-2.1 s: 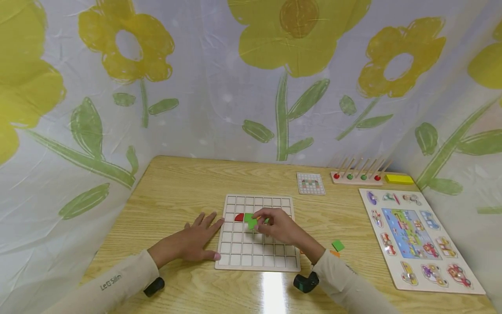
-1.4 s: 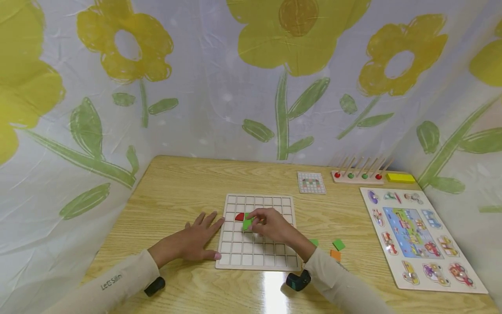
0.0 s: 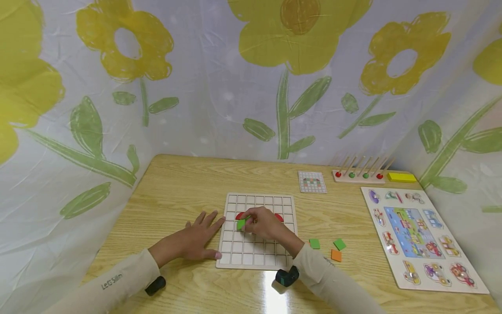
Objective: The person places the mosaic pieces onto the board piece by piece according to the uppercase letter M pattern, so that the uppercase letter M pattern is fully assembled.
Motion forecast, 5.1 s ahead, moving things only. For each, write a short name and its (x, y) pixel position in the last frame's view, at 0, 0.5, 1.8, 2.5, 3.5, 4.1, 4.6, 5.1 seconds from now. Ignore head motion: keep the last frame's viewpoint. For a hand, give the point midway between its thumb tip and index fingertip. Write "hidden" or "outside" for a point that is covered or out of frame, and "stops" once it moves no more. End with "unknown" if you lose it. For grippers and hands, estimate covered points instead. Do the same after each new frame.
right hand: (235, 223) (234, 223) (234, 225) (235, 223) (273, 215) (304, 231) (324, 244) (325, 252)

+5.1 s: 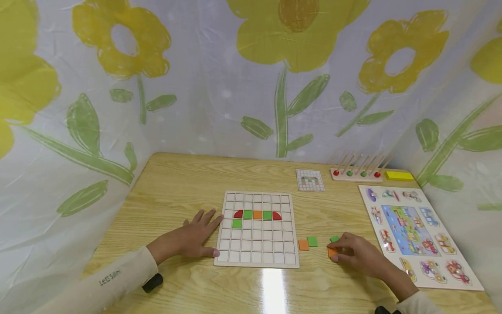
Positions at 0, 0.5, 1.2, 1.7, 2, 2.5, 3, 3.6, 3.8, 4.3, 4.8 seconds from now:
orange square mosaic tile: (333, 253) (330, 252) (328, 249) (328, 250) (329, 251) (327, 247) (315, 245) (296, 238) (289, 238) (275, 235) (262, 233)
right hand: (322, 250) (320, 250) (318, 248) (317, 248) (317, 248) (312, 246) (303, 243) (286, 236) (280, 236) (267, 235) (255, 230)

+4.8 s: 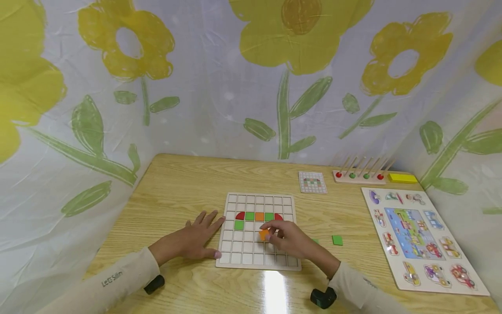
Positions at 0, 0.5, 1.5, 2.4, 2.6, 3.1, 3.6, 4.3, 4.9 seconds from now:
orange square mosaic tile: (264, 235) (254, 234) (243, 235) (238, 234) stops
right hand: (257, 232) (249, 232) (238, 234) (233, 233) (233, 233) (234, 235) (234, 234) (258, 225) (294, 225)

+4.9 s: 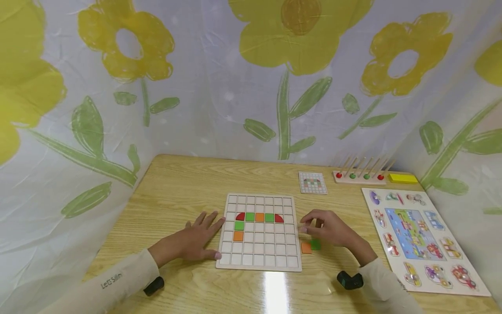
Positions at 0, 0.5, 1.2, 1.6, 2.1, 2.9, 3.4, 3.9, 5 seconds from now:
green square mosaic tile: hidden hidden (337, 239) (336, 238) (336, 238) (334, 233) (329, 232) (322, 233) (315, 233)
right hand: (294, 225) (319, 233) (327, 237) (324, 235) (324, 236) (321, 232) (317, 230) (311, 231) (305, 231)

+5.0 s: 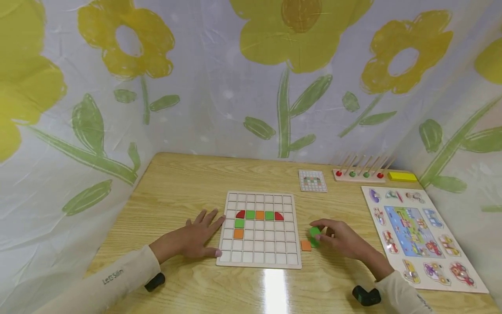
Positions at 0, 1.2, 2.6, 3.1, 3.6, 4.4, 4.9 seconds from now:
green square mosaic tile: (315, 231) (296, 227) (274, 225) (267, 225) (263, 225) stops
right hand: (305, 228) (287, 227) (267, 224) (260, 223) (256, 223) stops

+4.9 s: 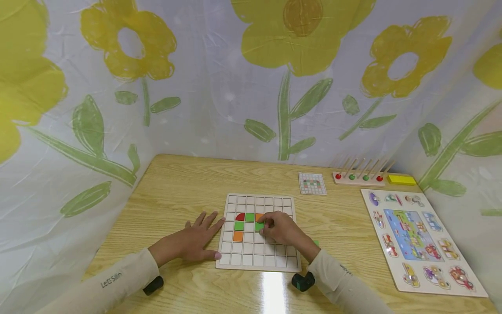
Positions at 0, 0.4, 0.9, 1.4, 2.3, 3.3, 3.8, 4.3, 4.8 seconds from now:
right hand: (253, 226) (253, 226) (254, 225) (273, 220) (305, 240) (304, 243) (303, 244) (301, 239) (298, 237)

